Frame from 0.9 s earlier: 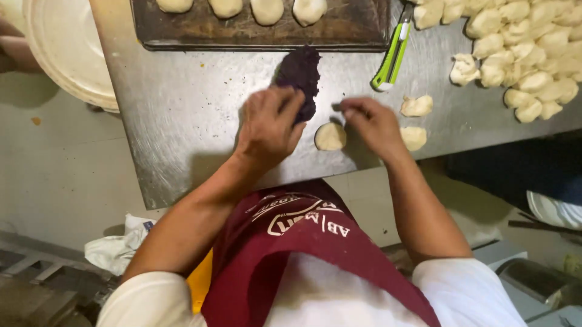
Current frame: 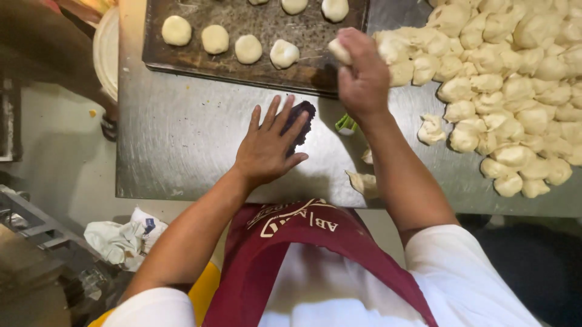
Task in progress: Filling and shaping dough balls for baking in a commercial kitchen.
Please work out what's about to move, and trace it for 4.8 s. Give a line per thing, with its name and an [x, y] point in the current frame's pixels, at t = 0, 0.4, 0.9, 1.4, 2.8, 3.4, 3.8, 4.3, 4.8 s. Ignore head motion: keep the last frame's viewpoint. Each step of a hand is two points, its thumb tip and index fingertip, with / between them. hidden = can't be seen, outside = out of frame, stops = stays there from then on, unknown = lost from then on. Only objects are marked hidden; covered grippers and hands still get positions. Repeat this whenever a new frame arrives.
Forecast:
round dough ball: [340, 51] [313, 60] [286, 58] [286, 58] [286, 58] [286, 58] [286, 58] [286, 58] [325, 55]
left hand: [303, 151]/[302, 111] [295, 79]/[293, 49] [308, 27]/outside [289, 0]/outside outside outside unknown
right hand: [334, 70]/[333, 42] [312, 69]/[318, 51] [312, 5]/outside outside outside outside outside [194, 75]/[194, 35] [286, 56]/[286, 44]

